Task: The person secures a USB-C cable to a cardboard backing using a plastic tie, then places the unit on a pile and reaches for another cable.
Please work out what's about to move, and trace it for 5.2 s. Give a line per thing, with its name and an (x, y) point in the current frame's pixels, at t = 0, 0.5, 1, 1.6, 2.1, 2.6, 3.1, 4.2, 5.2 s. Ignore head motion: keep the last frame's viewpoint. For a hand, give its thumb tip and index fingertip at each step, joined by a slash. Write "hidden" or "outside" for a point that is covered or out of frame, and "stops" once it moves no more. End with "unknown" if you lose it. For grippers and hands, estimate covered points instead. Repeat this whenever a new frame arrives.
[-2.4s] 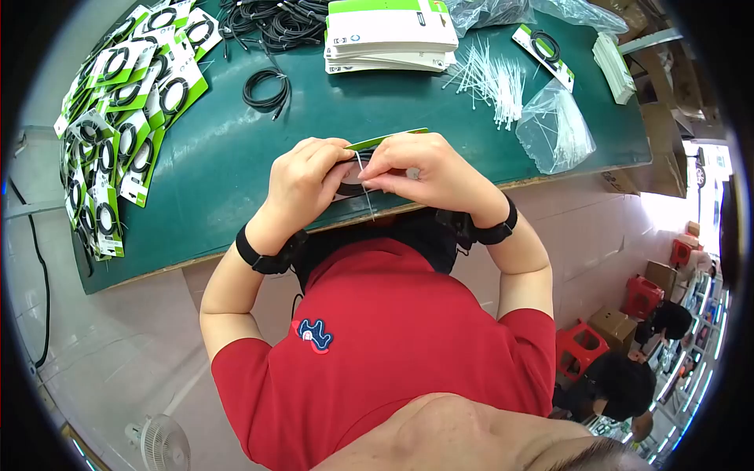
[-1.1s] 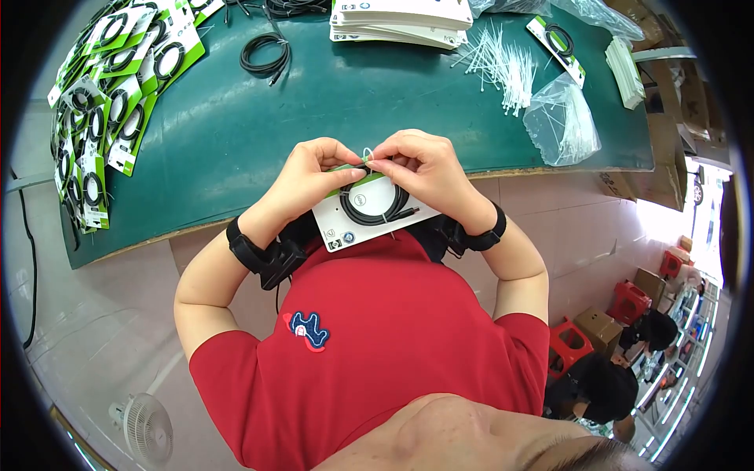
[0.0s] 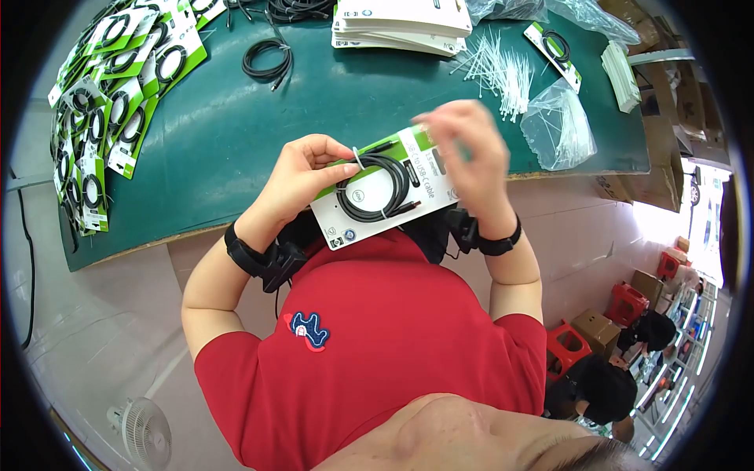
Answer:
green and white cardboard backing card: (384, 188) (412, 156) (410, 146) (376, 125) (373, 156) (373, 161) (376, 160) stops
coiled black USB-C cable: (372, 187) (390, 166) (388, 156) (368, 131) (371, 156) (373, 163) stops
white plastic zip tie: (357, 158) (362, 132) (362, 131) (341, 120) (350, 147) hidden hidden hidden hidden
left hand: (356, 172)/(353, 162) (359, 148)/(356, 133) (358, 140)/(359, 116) (342, 135)/(340, 116) (345, 148)/(334, 111) (358, 147)/(364, 132) (361, 147)/(365, 136) (363, 192)/(360, 172) (358, 189)/(363, 172)
right hand: (409, 152)/(407, 139) (398, 162)/(390, 122) (393, 161)/(389, 121) (407, 124)/(404, 98) (382, 144)/(381, 126) (382, 144)/(377, 130) (385, 143)/(382, 134) (391, 185)/(389, 179) (402, 193)/(402, 184)

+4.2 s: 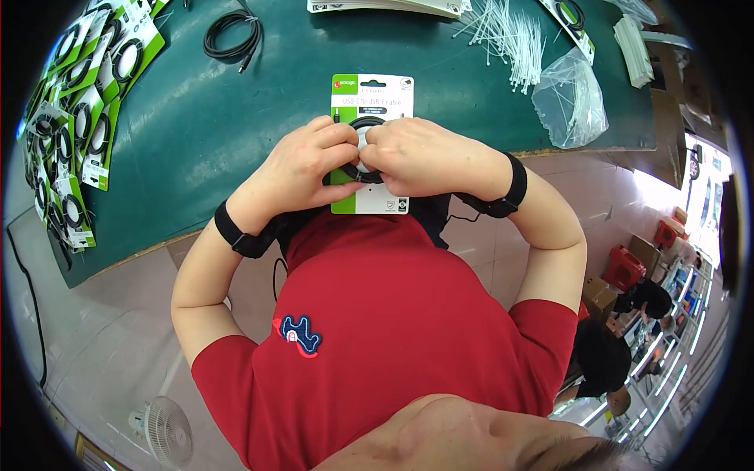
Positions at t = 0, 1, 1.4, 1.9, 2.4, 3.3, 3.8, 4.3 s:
coiled black USB-C cable: (366, 150) (372, 150) stops
left hand: (355, 184)/(350, 163) (349, 179)/(354, 162) (350, 180)/(354, 163) (359, 139)/(359, 121) (362, 136)/(367, 121) (368, 181)/(354, 159) (360, 135)/(363, 113) (358, 132)/(366, 118)
right hand: (388, 173)/(384, 165) (400, 181)/(400, 173) (399, 178)/(407, 168) (389, 132)/(382, 114) (389, 129)/(384, 111) (403, 174)/(400, 159) (387, 130)/(388, 115) (385, 128)/(384, 117)

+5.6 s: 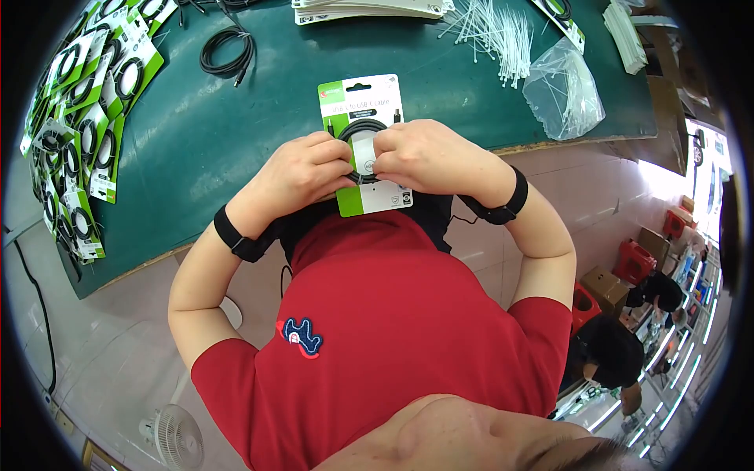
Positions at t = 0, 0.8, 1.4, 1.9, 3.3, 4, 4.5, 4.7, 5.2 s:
green and white cardboard backing card: (365, 146) (367, 146) (367, 145) (365, 143) (349, 113) (328, 133) (330, 133) (330, 139) (364, 245)
coiled black USB-C cable: (364, 151) (366, 148) (365, 147) (363, 144) (352, 130) (334, 155) (336, 154) (340, 161) hidden
white plastic zip tie: hidden hidden hidden (336, 150) (316, 145) (302, 169) (304, 168) (309, 174) (340, 191)
white plastic zip tie: hidden hidden hidden hidden hidden hidden hidden (456, 24) (407, 96)
right hand: (388, 177)/(387, 169) (398, 170)/(393, 166) (396, 172)/(393, 165) (392, 178)/(385, 170) (383, 130)/(390, 89) (484, 63)/(485, 65) (482, 57)/(487, 58) (476, 52)/(482, 55) (437, 48)/(424, 46)

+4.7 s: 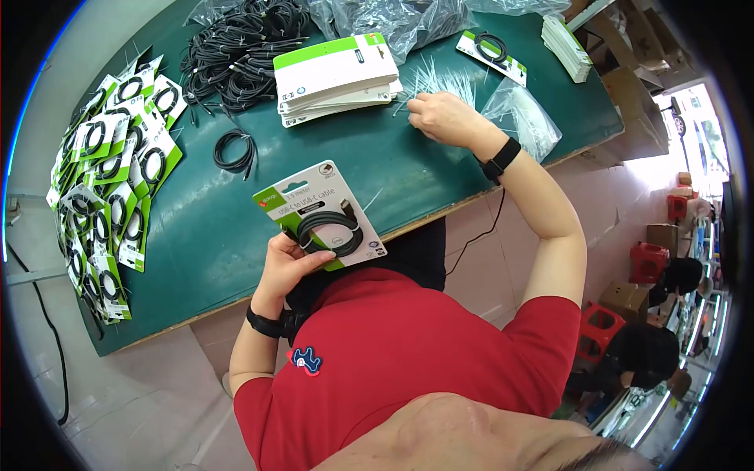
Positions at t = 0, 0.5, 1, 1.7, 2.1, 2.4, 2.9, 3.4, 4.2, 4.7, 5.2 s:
green and white cardboard backing card: (319, 217) (349, 290) (359, 298) (358, 289) (358, 286) stops
white plastic zip tie: (306, 245) (327, 252) (341, 265) (333, 253) (340, 253) (336, 255) (330, 259) (332, 261) hidden hidden hidden
white plastic zip tie: (403, 104) (361, 177) (357, 197) (353, 191) (350, 189) (349, 188) (347, 190) (350, 189) (350, 192) (351, 192) (351, 200)
left hand: (328, 256)/(326, 232) (338, 280)/(340, 265) (340, 290)/(347, 279) (350, 280)/(347, 265) (356, 281)/(351, 268) (357, 280)/(348, 263) (360, 277)/(331, 251) (361, 275)/(332, 253) (361, 275)/(329, 266) stops
right hand: (424, 123)/(429, 124) (373, 139)/(366, 138) (360, 164)/(360, 165) (351, 185)/(350, 190) (347, 199)/(346, 199) (346, 202)/(345, 199) (347, 221)/(348, 217) (347, 223)/(350, 220) (348, 218)/(351, 214) (347, 214)/(351, 212) (350, 221)/(355, 217)

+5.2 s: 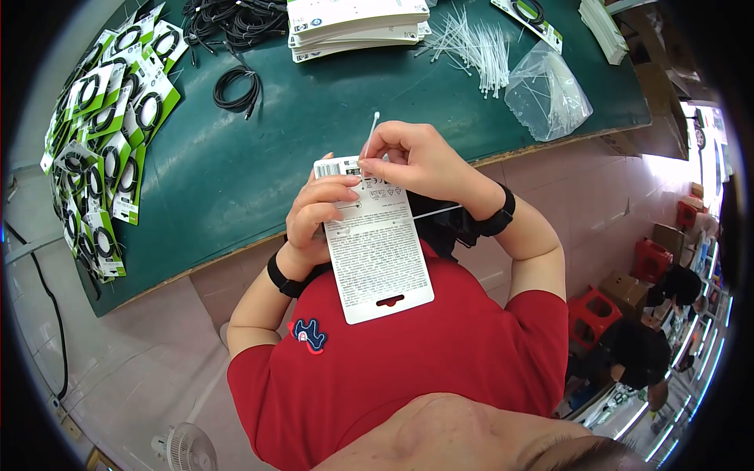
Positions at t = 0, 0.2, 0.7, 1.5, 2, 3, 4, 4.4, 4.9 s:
green and white cardboard backing card: (373, 239) (377, 237) (370, 233) (364, 187) (333, 117) (328, 115) (291, 108) (287, 108) (302, 111)
coiled black USB-C cable: hidden hidden hidden hidden (338, 133) (334, 130) (301, 116) (286, 112) (298, 115)
white plastic zip tie: hidden hidden hidden (335, 172) (308, 148) (312, 150) (277, 136) (263, 131) (275, 134)
white plastic zip tie: (368, 141) (369, 132) (364, 133) (371, 126) (367, 145) (357, 190) (349, 169) hidden hidden
left hand: (373, 226)/(337, 215) (374, 223)/(344, 212) (369, 214)/(340, 203) (353, 199)/(346, 171) (326, 148)/(327, 130) (330, 148)/(322, 136) (291, 134)/(291, 119) (270, 127)/(283, 115) (281, 131)/(296, 117)
right hand: (365, 166)/(371, 162) (365, 162)/(370, 158) (361, 163)/(366, 159) (366, 154)/(366, 157) (373, 159)/(352, 151) (353, 154)/(348, 142) (355, 136)/(356, 125) (353, 163)/(352, 156) (357, 165)/(355, 161)

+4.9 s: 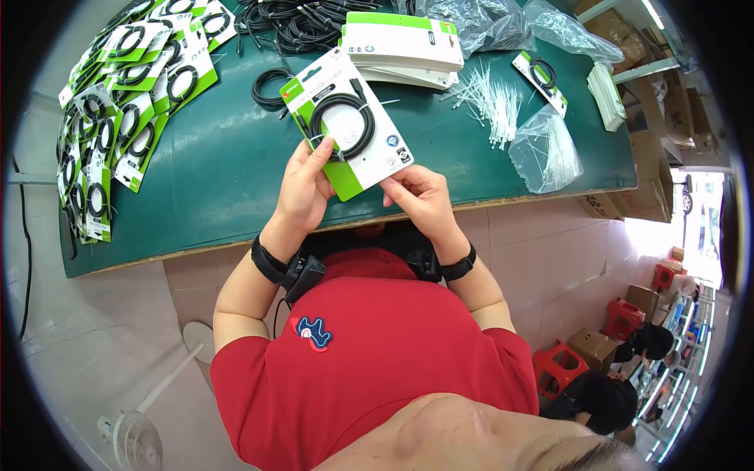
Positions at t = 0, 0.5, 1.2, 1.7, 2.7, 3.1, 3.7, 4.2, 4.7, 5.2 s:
green and white cardboard backing card: (345, 124) (358, 132) (347, 124) (373, 110) (411, 149) (409, 156) (367, 133) (367, 133) (362, 138) (374, 132)
coiled black USB-C cable: (342, 126) (353, 134) (347, 129) (376, 128) hidden hidden (368, 140) (366, 137) (364, 140) (370, 137)
white plastic zip tie: (316, 138) (327, 142) (321, 140) (359, 138) (362, 149) (365, 158) (342, 141) stops
white plastic zip tie: hidden hidden hidden hidden (412, 178) (380, 204) (374, 167) (372, 166) stops
left hand: (325, 136)/(336, 128) (336, 142)/(350, 135) (336, 143)/(343, 133) (366, 159)/(358, 137) (359, 168)/(365, 147) (365, 179)/(367, 159) (354, 146)/(358, 141) (353, 140)/(357, 140) (348, 142)/(355, 143) (348, 138)/(361, 137)
right hand: (382, 183)/(379, 180) (384, 185)/(381, 177) (388, 168)/(387, 154) (377, 145)/(381, 132) (411, 169)/(397, 175) (396, 179)/(384, 180) (388, 170)/(391, 163) (387, 171)/(391, 167) (383, 177)/(382, 175) (391, 185)/(390, 161)

